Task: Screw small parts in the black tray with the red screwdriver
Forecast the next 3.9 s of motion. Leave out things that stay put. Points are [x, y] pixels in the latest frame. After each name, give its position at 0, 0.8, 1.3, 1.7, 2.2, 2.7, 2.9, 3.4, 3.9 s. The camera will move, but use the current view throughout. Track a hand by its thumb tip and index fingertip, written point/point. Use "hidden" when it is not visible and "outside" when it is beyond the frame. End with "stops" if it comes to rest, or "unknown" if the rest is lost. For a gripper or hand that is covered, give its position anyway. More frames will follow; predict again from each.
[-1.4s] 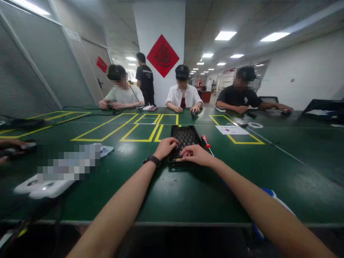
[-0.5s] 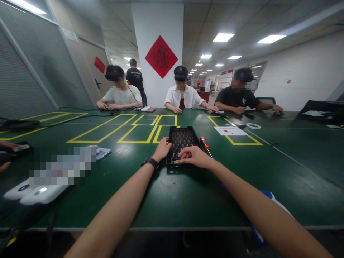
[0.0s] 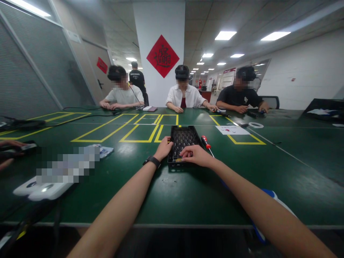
left hand: [171, 143]/[172, 138] [172, 143]/[172, 139] [172, 143]/[172, 139] [172, 143]/[172, 139] [172, 143]/[172, 139] [171, 143]/[172, 139] [174, 143]/[177, 140] [179, 148]/[179, 147] [177, 143]/[177, 144]

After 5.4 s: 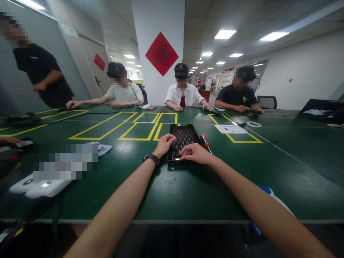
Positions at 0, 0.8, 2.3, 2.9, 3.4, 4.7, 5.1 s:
red and black screwdriver: [206, 143] [206, 143] [206, 143] [206, 143] [206, 143] [212, 130] [201, 130]
left hand: [175, 138]/[176, 139] [185, 144]/[185, 144] [172, 141]/[172, 135] [172, 141]/[173, 135] [172, 140]/[173, 135] [172, 143]/[174, 137] [178, 145]/[178, 140]
right hand: [182, 160]/[180, 155] [184, 145]/[184, 143] [177, 154]/[176, 157] [175, 155]/[175, 155] [178, 153]/[179, 155] [212, 128]/[206, 134] [198, 131]/[195, 133]

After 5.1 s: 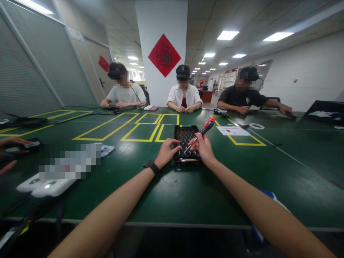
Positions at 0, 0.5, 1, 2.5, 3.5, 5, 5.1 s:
left hand: [179, 147]/[179, 142] [180, 145]/[181, 144] [185, 152]/[185, 152] [187, 154]/[184, 151] [187, 154]/[183, 152] [185, 152]/[185, 153] [185, 152]/[186, 153]

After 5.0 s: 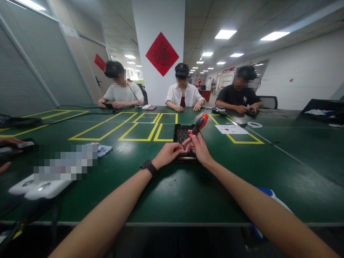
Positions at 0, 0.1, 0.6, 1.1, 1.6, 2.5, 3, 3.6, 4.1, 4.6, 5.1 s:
left hand: [185, 151]/[184, 152] [184, 150]/[185, 152] [184, 151]/[185, 151] [185, 151]/[185, 151] [185, 152]/[185, 151] [184, 151]/[183, 152] [185, 152]/[183, 151] [185, 151]/[182, 151] [180, 145]/[176, 152] [179, 144]/[176, 152] [186, 151]/[183, 152]

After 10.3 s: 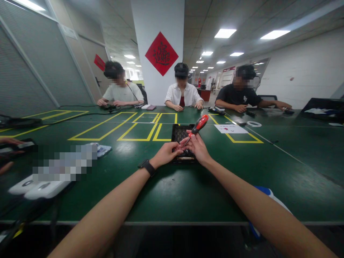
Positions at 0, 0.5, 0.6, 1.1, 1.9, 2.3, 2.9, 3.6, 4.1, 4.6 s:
red and black screwdriver: [195, 130] [194, 129] [194, 129] [209, 136] [203, 137] stops
left hand: [183, 151]/[180, 152] [183, 152]/[181, 152] [183, 151]/[182, 153] [173, 145]/[173, 140] stops
right hand: [193, 135]/[188, 132] [192, 136]/[188, 133] [192, 136]/[187, 133] [208, 136]/[210, 138] [181, 144]/[182, 143] [183, 141]/[184, 143] [189, 153]/[189, 150] [190, 153]/[188, 154] stops

